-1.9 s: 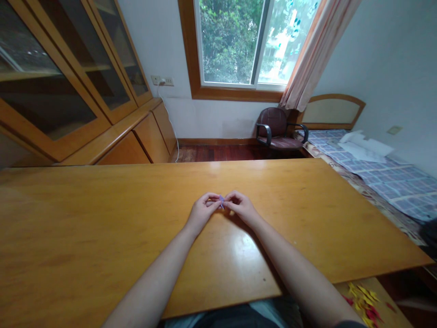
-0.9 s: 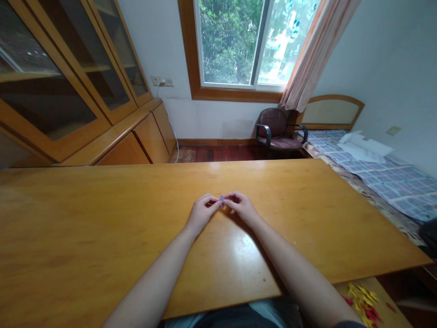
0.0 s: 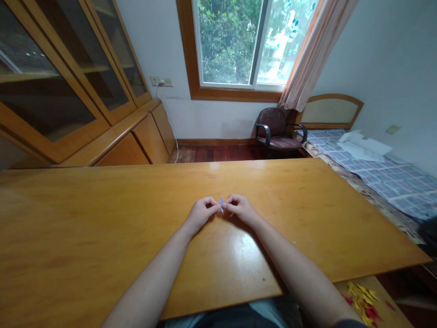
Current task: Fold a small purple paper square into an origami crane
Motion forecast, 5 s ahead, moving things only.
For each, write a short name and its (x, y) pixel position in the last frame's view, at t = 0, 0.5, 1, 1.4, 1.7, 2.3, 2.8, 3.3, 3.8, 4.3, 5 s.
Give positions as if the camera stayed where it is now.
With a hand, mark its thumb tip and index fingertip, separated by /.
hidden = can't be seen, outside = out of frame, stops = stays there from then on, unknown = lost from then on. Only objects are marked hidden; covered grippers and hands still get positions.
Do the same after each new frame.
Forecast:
left hand: (222, 206)/(217, 210) (222, 204)/(219, 207) (221, 202)/(219, 201) (220, 201)/(221, 200) (220, 202)/(221, 200) (220, 202)/(222, 202) (221, 203)/(220, 202) (222, 202)/(220, 200) (222, 203)/(223, 200) stops
right hand: (222, 206)/(225, 208) (224, 202)/(224, 205) (223, 203)/(223, 203) (223, 203)/(222, 200) (224, 202)/(222, 199) (224, 201)/(223, 202) stops

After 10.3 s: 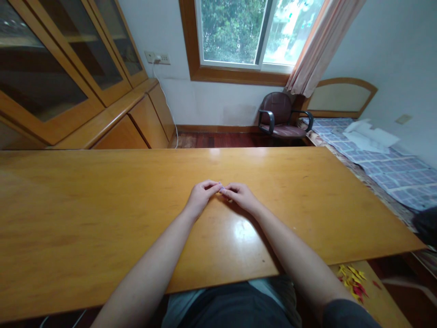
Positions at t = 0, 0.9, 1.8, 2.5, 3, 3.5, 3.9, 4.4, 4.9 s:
right hand: (221, 192)/(223, 197) (226, 187)/(227, 190) (224, 188)/(225, 192) (224, 188)/(225, 191) (224, 189)/(224, 192) (224, 188)/(225, 190) (224, 190)/(226, 192) (224, 189)/(225, 192) (228, 183)/(228, 189)

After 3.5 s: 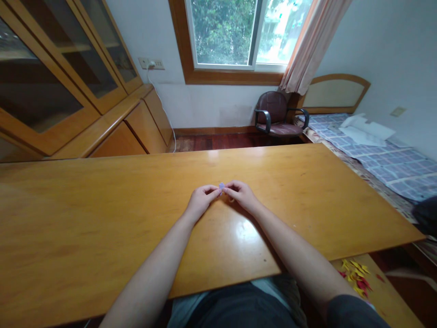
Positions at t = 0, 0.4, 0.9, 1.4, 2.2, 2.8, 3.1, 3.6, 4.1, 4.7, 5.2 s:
left hand: (222, 191)/(222, 193) (221, 190)/(221, 192) (221, 190)/(221, 192) (221, 192)/(221, 183) (222, 193)/(224, 189) stops

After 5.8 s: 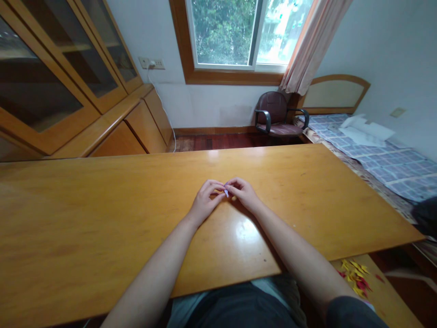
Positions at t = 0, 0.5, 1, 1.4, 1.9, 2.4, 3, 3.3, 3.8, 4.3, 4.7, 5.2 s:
left hand: (224, 194)/(226, 192) (222, 194)/(225, 192) (222, 195)/(226, 193) (222, 192)/(224, 191) (221, 190)/(220, 189) (220, 189)/(219, 186) (219, 188)/(219, 187) (219, 187)/(219, 187) (221, 190)/(222, 189) stops

